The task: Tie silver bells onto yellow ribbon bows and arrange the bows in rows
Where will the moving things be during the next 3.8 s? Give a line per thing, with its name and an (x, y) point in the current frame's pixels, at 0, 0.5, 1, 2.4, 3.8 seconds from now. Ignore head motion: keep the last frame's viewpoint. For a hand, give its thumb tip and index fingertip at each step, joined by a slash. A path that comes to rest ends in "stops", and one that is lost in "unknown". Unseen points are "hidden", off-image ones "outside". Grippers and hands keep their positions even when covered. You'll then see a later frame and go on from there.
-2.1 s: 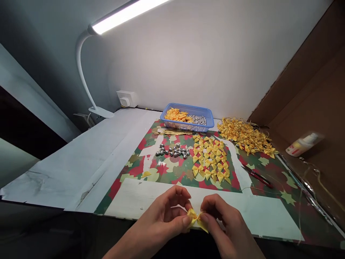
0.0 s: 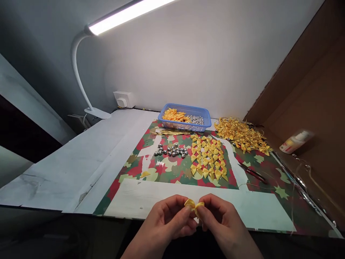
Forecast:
yellow ribbon bow: (194, 207) (195, 207) (195, 206) (199, 214) (196, 218)
left hand: (193, 202)/(195, 211) (192, 199)/(190, 212) (190, 198)/(190, 215) (199, 204)/(195, 222) (198, 201)/(199, 219)
right hand: (197, 205)/(197, 218) (214, 192)/(203, 212) (188, 212)/(191, 228) (204, 205)/(207, 223) (198, 200)/(196, 217)

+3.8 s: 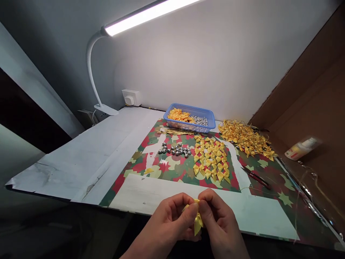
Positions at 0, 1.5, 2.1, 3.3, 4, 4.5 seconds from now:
yellow ribbon bow: (197, 216) (189, 202) (188, 205) (191, 211) (189, 206) (190, 201)
left hand: (200, 199)/(200, 216) (189, 194)/(193, 212) (189, 196)/(191, 217) (190, 203)/(191, 223) (189, 196)/(193, 217) (197, 207)/(199, 214)
right hand: (200, 198)/(197, 214) (186, 210)/(183, 224) (186, 214)/(181, 225) (196, 207)/(196, 226) (195, 198)/(192, 194) (192, 196)/(189, 205)

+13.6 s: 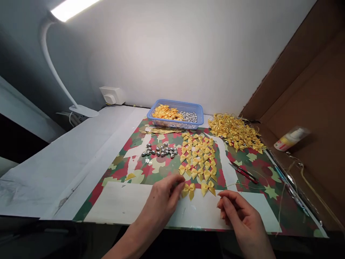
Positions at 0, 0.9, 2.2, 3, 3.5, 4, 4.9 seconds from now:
yellow ribbon bow: (189, 191) (189, 189) (187, 207) (188, 218) (186, 227) (187, 219) (182, 211)
left hand: (185, 182)/(187, 188) (181, 187)/(185, 184) (181, 204)/(180, 216) (179, 218)/(178, 227) (184, 221)/(180, 228) (187, 217)/(184, 201) (186, 215)/(185, 199)
right hand: (222, 196)/(218, 197) (196, 183)/(190, 186) (195, 207)/(187, 206) (201, 215)/(194, 223) (200, 218)/(195, 230) (200, 214)/(196, 224) (188, 206)/(187, 216)

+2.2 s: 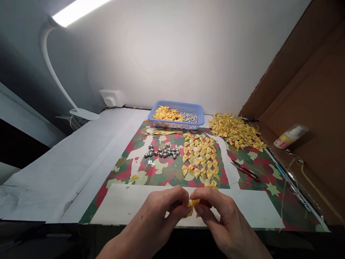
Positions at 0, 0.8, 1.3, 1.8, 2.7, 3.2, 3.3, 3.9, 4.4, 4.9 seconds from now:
yellow ribbon bow: (192, 206) (193, 216) (192, 225) (192, 217) (187, 210) (188, 210) (189, 209) (190, 207) (189, 204) (199, 191)
left hand: (185, 204)/(185, 215) (185, 217)/(184, 226) (189, 219)/(186, 227) (192, 215)/(188, 200) (191, 213)/(190, 199) (193, 216)/(192, 196) (193, 214)/(189, 195) (196, 197)/(188, 221) (189, 195)/(180, 218) (199, 181)/(194, 199)
right hand: (200, 205)/(192, 205) (206, 213)/(200, 221) (205, 216)/(201, 228) (204, 213)/(202, 222) (192, 205)/(192, 215) (184, 194)/(188, 212) (192, 188)/(188, 201) (192, 197)/(198, 218) (190, 210)/(191, 220) (217, 188)/(212, 191)

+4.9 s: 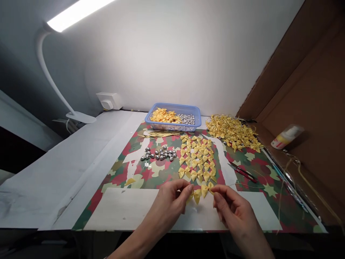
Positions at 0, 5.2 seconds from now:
left hand: (195, 184)/(190, 203) (200, 186)/(206, 189)
right hand: (213, 191)/(209, 194) (234, 189)/(230, 189)

